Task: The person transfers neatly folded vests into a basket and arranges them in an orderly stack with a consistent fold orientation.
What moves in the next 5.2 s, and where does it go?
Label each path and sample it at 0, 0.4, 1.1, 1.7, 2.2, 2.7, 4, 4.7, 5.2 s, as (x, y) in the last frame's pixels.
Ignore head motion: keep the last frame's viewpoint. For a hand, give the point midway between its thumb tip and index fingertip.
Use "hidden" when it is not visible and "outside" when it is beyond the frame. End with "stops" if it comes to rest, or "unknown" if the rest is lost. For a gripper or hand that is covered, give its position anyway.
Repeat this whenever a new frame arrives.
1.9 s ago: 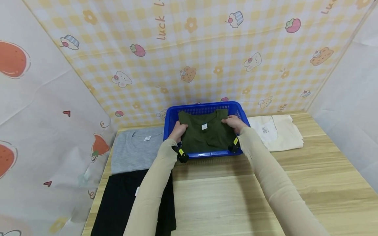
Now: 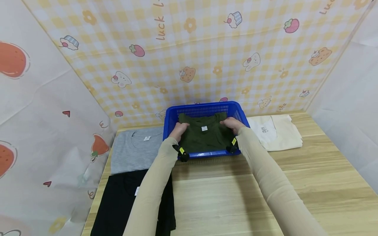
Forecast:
folded black vest: (129, 201) (129, 201) (129, 201) (129, 201) (129, 201) (129, 201) (129, 201) (135, 214) (134, 213)

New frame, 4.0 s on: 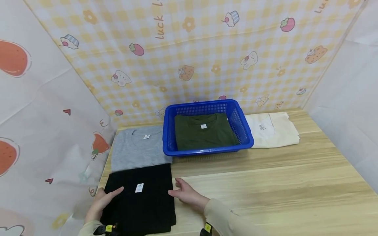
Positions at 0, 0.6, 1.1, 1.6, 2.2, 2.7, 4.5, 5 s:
folded black vest: (139, 199) (138, 201) (137, 201) (138, 199) (138, 200) (138, 200) (133, 197) (127, 194)
right hand: (169, 186) (164, 188) (161, 191) (159, 190) (159, 191) (158, 190) (157, 184) (154, 179)

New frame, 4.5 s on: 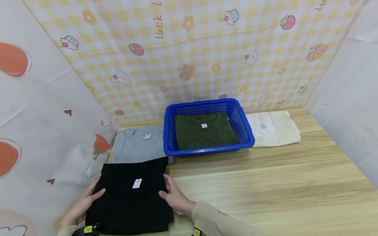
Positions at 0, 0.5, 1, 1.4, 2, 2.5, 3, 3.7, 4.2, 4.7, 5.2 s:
folded black vest: (132, 197) (128, 191) (133, 181) (140, 170) (153, 158) (166, 149) (180, 141) (194, 129) (201, 126) stops
left hand: (100, 184) (95, 177) (99, 166) (106, 156) (117, 146) (129, 138) (144, 129) (159, 118) (167, 113) (172, 112) unknown
right hand: (158, 184) (155, 178) (161, 166) (170, 154) (181, 140) (192, 131) (206, 124) (219, 113) (224, 110) stops

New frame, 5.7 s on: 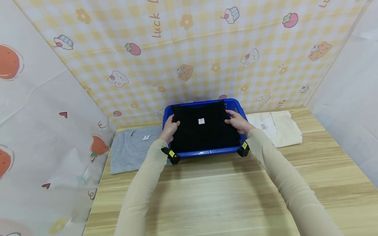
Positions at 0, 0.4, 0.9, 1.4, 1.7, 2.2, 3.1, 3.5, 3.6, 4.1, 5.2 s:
left hand: (174, 117) (176, 119) (177, 120) (176, 122) (176, 122) (176, 122) (175, 122) (174, 121) (174, 121) (174, 121) (238, 117)

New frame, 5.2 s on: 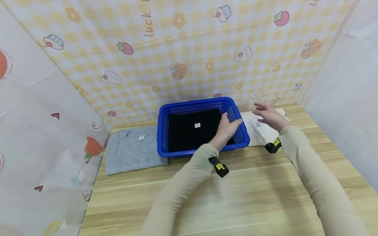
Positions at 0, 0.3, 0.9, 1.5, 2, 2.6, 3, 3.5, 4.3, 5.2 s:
folded cream vest: (266, 128) (266, 128) (266, 128) (266, 128) (267, 126) (268, 128) (270, 132) (269, 136) (275, 136) (281, 127)
left hand: (232, 115) (255, 121) (262, 138) (254, 143) (252, 138) (252, 136) (251, 135) (246, 136) (253, 132) (264, 121)
right hand: (253, 107) (266, 107) (282, 117) unknown

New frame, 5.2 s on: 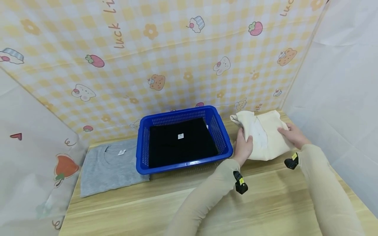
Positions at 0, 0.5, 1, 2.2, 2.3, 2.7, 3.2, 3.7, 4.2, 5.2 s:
folded cream vest: (263, 136) (261, 129) (254, 122) (218, 121) (215, 120) (203, 123) (191, 126) (184, 129) (181, 132) (182, 138)
left hand: (246, 130) (241, 122) (229, 116) (190, 117) (187, 118) (175, 121) (162, 125) (156, 129) (154, 132) (156, 137)
right hand: (279, 126) (278, 120) (274, 113) (244, 111) (241, 111) (228, 113) (215, 116) (207, 119) (204, 123) (203, 129)

